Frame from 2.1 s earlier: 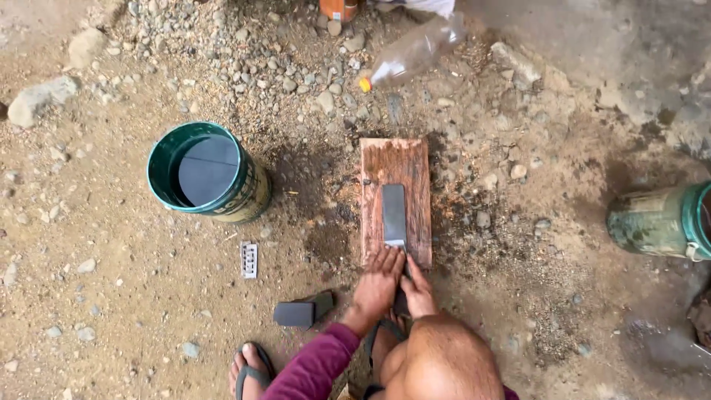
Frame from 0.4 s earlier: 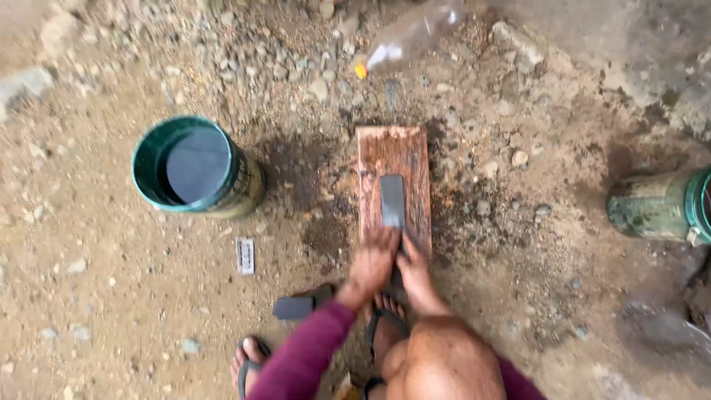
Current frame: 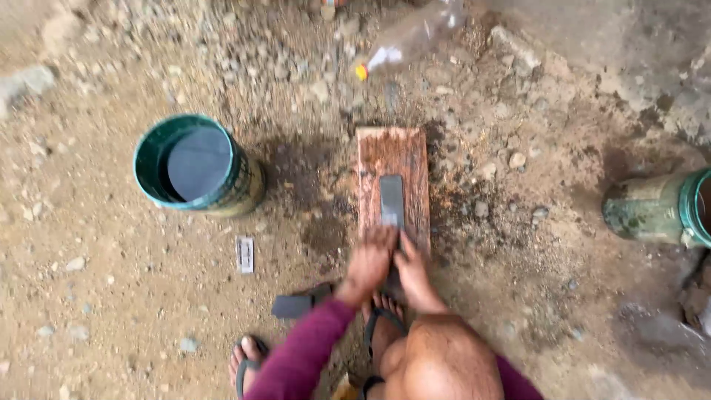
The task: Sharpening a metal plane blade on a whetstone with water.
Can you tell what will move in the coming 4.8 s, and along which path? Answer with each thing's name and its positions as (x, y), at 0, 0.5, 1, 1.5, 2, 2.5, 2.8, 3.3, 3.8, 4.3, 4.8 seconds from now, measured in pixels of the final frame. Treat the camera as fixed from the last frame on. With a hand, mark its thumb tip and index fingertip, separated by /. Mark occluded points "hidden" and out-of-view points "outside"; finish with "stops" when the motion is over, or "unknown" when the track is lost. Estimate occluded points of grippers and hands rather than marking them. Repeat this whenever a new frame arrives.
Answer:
metal plane blade: (394, 259) (398, 229) (398, 231) (399, 270) (395, 272) (390, 241) (390, 262) (397, 235) (400, 236) (399, 266) (395, 264)
left hand: (382, 241)/(392, 217) (393, 225)/(399, 203) (396, 236)/(401, 211) (386, 254)/(396, 231) (382, 252)/(391, 228) (379, 246)/(387, 216) (381, 254)/(387, 228) (390, 234)/(397, 208) (396, 236)/(402, 211) (390, 250)/(397, 226) (383, 245)/(391, 219)
right hand: (394, 245)/(399, 223) (400, 227)/(404, 208) (403, 236)/(409, 217) (400, 259)/(405, 238) (397, 258)/(401, 236) (391, 242)/(396, 222) (392, 253)/(396, 233) (399, 235)/(403, 215) (404, 239)/(410, 219) (401, 256)/(406, 233) (397, 247)/(402, 226)

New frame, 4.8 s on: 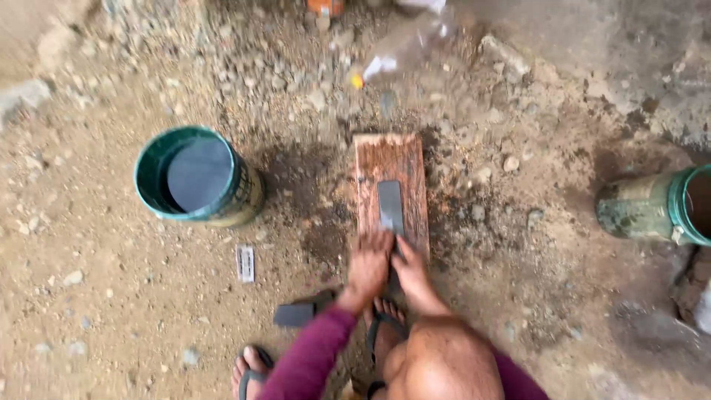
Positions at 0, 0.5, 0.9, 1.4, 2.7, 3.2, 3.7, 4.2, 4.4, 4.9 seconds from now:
metal plane blade: (392, 262) (390, 222) (398, 233) (395, 248) (388, 265) (393, 257) (390, 232) (382, 243) (385, 250) (387, 234)
left hand: (379, 244)/(387, 218) (382, 225)/(386, 198) (392, 229)/(398, 205) (391, 247)/(395, 224) (378, 255)/(383, 228) (386, 243)/(391, 221) (381, 241)/(391, 202) (375, 238)/(382, 212) (378, 246)/(384, 222) (378, 232)/(378, 223)
right hand: (393, 246)/(398, 225) (392, 226)/(395, 205) (400, 233)/(404, 214) (398, 251)/(403, 232) (390, 258)/(394, 236) (397, 249)/(401, 228) (394, 234)/(399, 212) (385, 244)/(391, 223) (386, 247)/(391, 225) (391, 231)/(397, 210)

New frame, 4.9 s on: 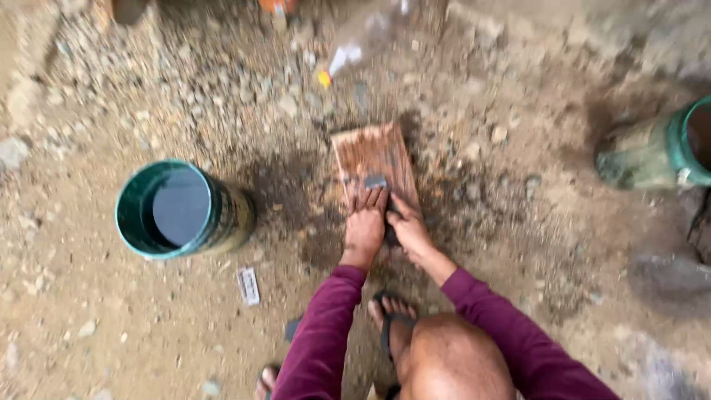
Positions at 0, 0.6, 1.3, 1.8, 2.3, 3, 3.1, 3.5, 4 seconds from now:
metal plane blade: (387, 217) (395, 260) (389, 260) (389, 274) (387, 227) (395, 256) (393, 210) (391, 213) (381, 217)
left hand: (378, 217)/(376, 207) (386, 247)/(392, 221) (378, 248)/(383, 218) (374, 257)/(380, 230) (379, 234)/(380, 208) (382, 236)/(390, 212) (386, 215)/(390, 193) (381, 216)/(388, 193) (373, 217)/(374, 200)
right hand: (390, 214)/(393, 191) (399, 253)/(404, 230) (390, 248)/(395, 227) (388, 259)/(391, 237) (390, 239)/(391, 216) (398, 244)/(401, 223) (394, 219)/(398, 200) (394, 224)/(398, 204) (386, 221)/(390, 198)

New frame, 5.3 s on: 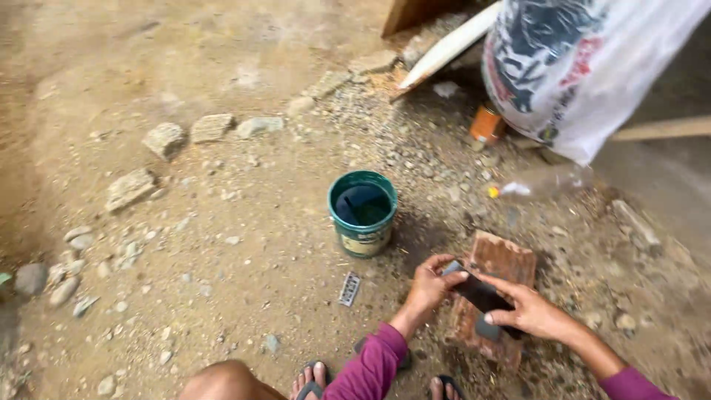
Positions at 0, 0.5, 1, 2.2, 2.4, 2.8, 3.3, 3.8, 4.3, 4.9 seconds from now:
metal plane blade: (480, 293) (466, 272) (455, 278) (459, 285) (457, 284) (459, 287) (466, 279) (470, 276) (544, 313) (543, 323)
left hand: (464, 275)/(456, 258) (444, 251)/(444, 245) (435, 254)/(436, 250) (440, 260)/(441, 256) (435, 258)/(440, 258) (437, 265)/(439, 256) (439, 265)/(438, 255) (440, 268)/(440, 255) (487, 302)/(487, 297) (509, 373)/(526, 344)
right hand: (488, 313)/(477, 277) (468, 295)/(470, 255) (460, 300)/(457, 259) (465, 307)/(461, 266) (467, 308)/(462, 267) (471, 308)/(462, 270) (477, 303)/(471, 265) (475, 300)/(477, 257) (530, 320)/(549, 302) (532, 325)/(544, 327)

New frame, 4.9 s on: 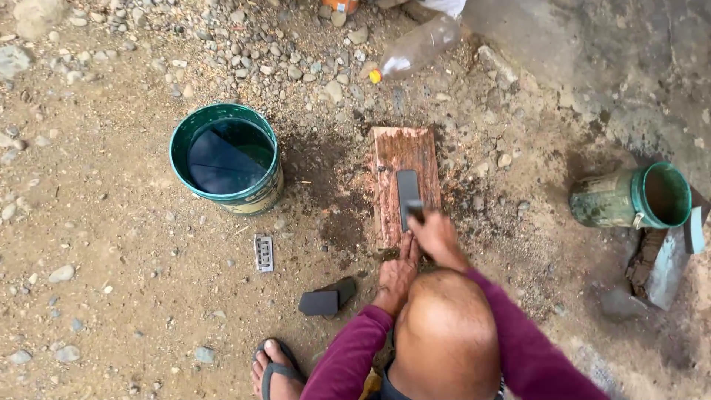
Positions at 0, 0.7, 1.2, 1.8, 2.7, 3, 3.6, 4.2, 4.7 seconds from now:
metal plane blade: (418, 214) (422, 238) (423, 206) (417, 233) (415, 231) (415, 240) (419, 188) (411, 238) (407, 205)
right hand: (411, 222)/(419, 217) (418, 234)/(425, 231) (420, 217)/(424, 214) (414, 223)/(424, 221) (413, 226)/(417, 214) (411, 235)/(419, 228) (413, 195)/(416, 191) (411, 232)/(418, 234) (402, 215)/(408, 210)

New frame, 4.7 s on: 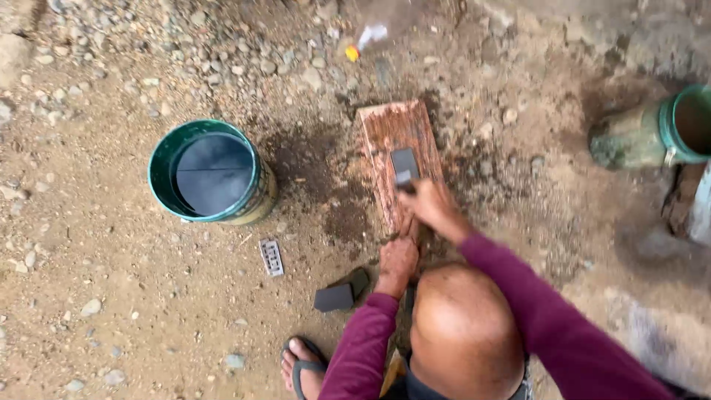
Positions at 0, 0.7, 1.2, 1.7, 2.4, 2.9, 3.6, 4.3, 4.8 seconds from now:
metal plane blade: (408, 187) (413, 216) (410, 176) (411, 142) (367, 209) (341, 242) (347, 258) (398, 204) (401, 147)
long gray whetstone: (404, 170) (404, 170) (404, 170) (404, 170) (404, 170) (404, 170) (403, 185) (402, 196) (394, 151)
short dark whetstone piece: (333, 297) (333, 297) (333, 297) (333, 297) (333, 297) (333, 297) (333, 297) (331, 308) (375, 253)
left hand: (416, 248)/(410, 223) (419, 250)/(409, 222) (419, 253)/(410, 220) (418, 244)/(407, 219) (329, 218)/(316, 193) (312, 245)/(293, 221) (305, 242)/(308, 227) (321, 318)/(324, 298) (365, 270)/(377, 238)
right hand: (404, 199)/(410, 191) (408, 212)/(416, 204) (405, 189)/(413, 183) (399, 151)/(413, 149) (382, 244)/(358, 191) (368, 270)/(339, 220) (373, 278)/(340, 239) (389, 218)/(413, 191) (407, 166)/(410, 138)

